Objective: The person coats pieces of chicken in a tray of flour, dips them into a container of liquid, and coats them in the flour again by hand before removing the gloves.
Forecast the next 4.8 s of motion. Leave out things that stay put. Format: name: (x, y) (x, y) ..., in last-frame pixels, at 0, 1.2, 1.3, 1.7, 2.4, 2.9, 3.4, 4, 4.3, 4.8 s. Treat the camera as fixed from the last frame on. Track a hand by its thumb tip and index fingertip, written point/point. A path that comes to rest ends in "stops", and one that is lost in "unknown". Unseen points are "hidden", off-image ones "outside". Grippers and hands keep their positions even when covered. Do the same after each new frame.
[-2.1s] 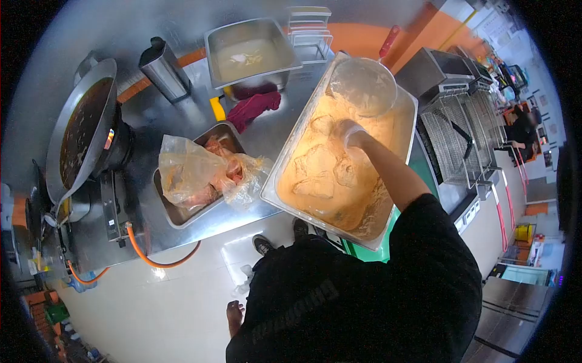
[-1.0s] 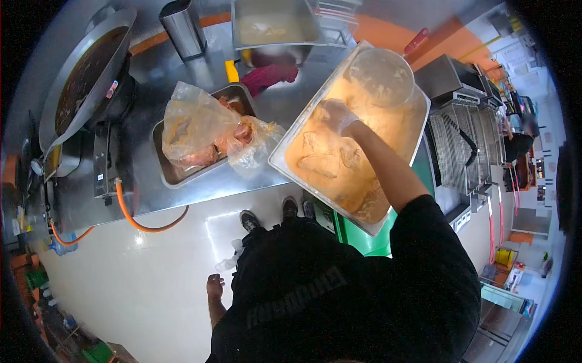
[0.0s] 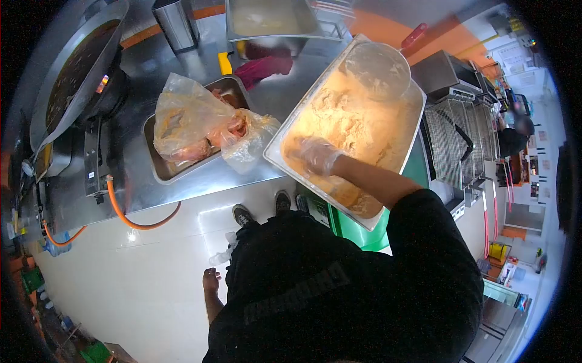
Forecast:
flour-coated chicken piece: (300, 154) (291, 151) (306, 148) (304, 147) (298, 145) (298, 145) (302, 137) (301, 133) (303, 159) (309, 155)
right hand: (301, 163)/(294, 152) (287, 164)/(283, 153) (305, 154)/(302, 144) (339, 155)/(337, 142) (316, 158)/(306, 140) (307, 164)/(310, 151) (306, 135)/(301, 135) (309, 136)/(309, 121) (308, 164)/(303, 153) (298, 141)/(302, 127)

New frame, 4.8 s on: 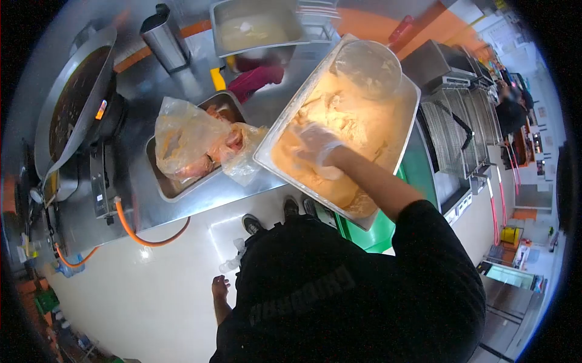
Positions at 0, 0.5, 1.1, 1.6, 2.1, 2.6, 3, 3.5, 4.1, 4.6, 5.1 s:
flour-coated chicken piece: (315, 111) (315, 111) (315, 117) (296, 128) (293, 159) stops
flour-coated chicken piece: (307, 162) (326, 168) stops
flour-coated chicken piece: hidden hidden hidden hidden hidden (337, 130) (343, 129) (342, 118) (329, 129) stops
right hand: (295, 149)/(298, 135) (302, 140)/(299, 136) (333, 121)/(338, 118) (298, 130)/(295, 122) (328, 143)/(326, 122) (331, 134)/(323, 126) (337, 141)/(341, 120) (341, 123)/(340, 107) (353, 144)/(353, 140) (371, 116)/(357, 127) (383, 110)/(351, 116)

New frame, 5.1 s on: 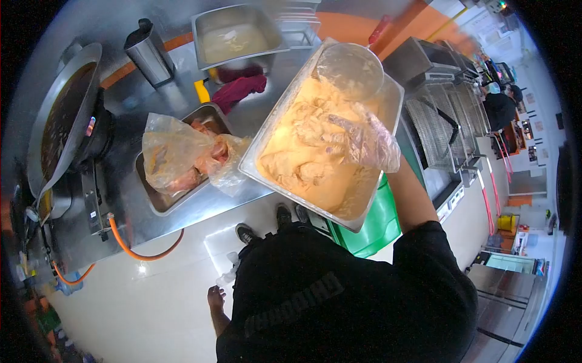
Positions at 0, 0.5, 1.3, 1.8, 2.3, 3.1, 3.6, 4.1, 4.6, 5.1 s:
flour-coated chicken piece: (310, 131) (310, 131) (310, 131) (310, 131) (310, 131) (310, 131) (297, 146) (320, 141) (313, 122) (304, 121)
flour-coated chicken piece: (338, 145) (321, 128) (302, 110) (319, 95) (309, 106) (310, 102) (314, 108) (314, 108) (314, 108) hidden
left hand: (218, 285)/(217, 283) (219, 288)/(218, 285) (218, 291)/(218, 290) (215, 288)/(215, 287) (219, 290)/(218, 289) (220, 291)/(219, 291) (223, 294)/(221, 291) (225, 294)/(223, 293) (219, 290)/(218, 289) (218, 290)/(218, 289)
right hand: (364, 111)/(333, 120) (317, 171)/(311, 165) (306, 118)/(309, 109) (316, 101)/(314, 91) (333, 132)/(338, 128) (311, 99)/(312, 92) (295, 158)/(291, 154) (317, 149)/(313, 131) (311, 124)/(306, 107) (313, 119)/(310, 101)

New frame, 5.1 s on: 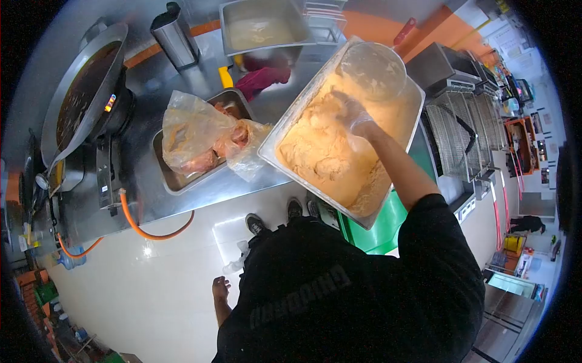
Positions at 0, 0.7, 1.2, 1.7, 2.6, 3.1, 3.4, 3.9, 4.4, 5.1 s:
flour-coated chicken piece: (297, 156) (297, 156) (297, 156) (297, 156) (291, 152) (308, 139) (309, 141) (290, 150) stops
flour-coated chicken piece: (331, 168) (329, 168) (331, 152) (322, 147) hidden hidden hidden hidden hidden hidden
right hand: (335, 114)/(332, 96) (336, 164)/(328, 149) (335, 152)/(333, 144) (332, 165)/(325, 146) (295, 162)/(283, 153) (312, 145)/(306, 136) (322, 131)/(319, 121) (316, 150)/(307, 142) (338, 145)/(329, 132) (309, 147)/(306, 139)

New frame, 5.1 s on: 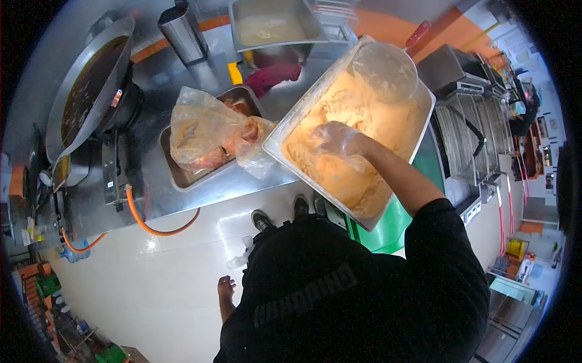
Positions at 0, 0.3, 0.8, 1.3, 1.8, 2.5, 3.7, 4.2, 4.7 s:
flour-coated chicken piece: (302, 151) (304, 149) (316, 130) (315, 145) stops
flour-coated chicken piece: (342, 113) (342, 113) (342, 113) (342, 113) (342, 113) (342, 113) (339, 115) (330, 123) (327, 128)
right hand: (320, 147)/(317, 138) (311, 157)/(309, 143) (337, 136)/(331, 117) (310, 178)/(306, 171) (327, 139)/(323, 115) (333, 170)/(330, 160) (332, 113)/(332, 103) (342, 124)/(333, 110) (339, 112)/(337, 101)

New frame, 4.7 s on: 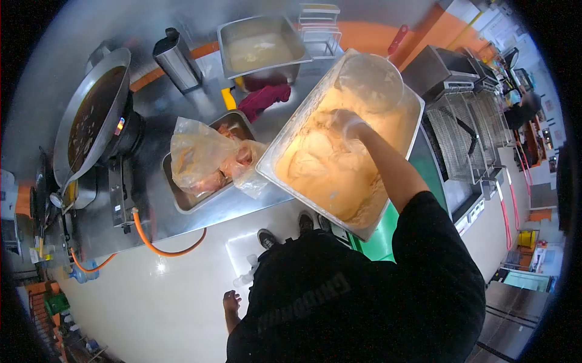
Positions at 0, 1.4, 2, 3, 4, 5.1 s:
right hand: (329, 128)/(326, 117) (341, 115)/(344, 103) (340, 120)/(341, 112) (322, 122)/(325, 117) (329, 104)/(332, 97) (381, 109)/(373, 105)

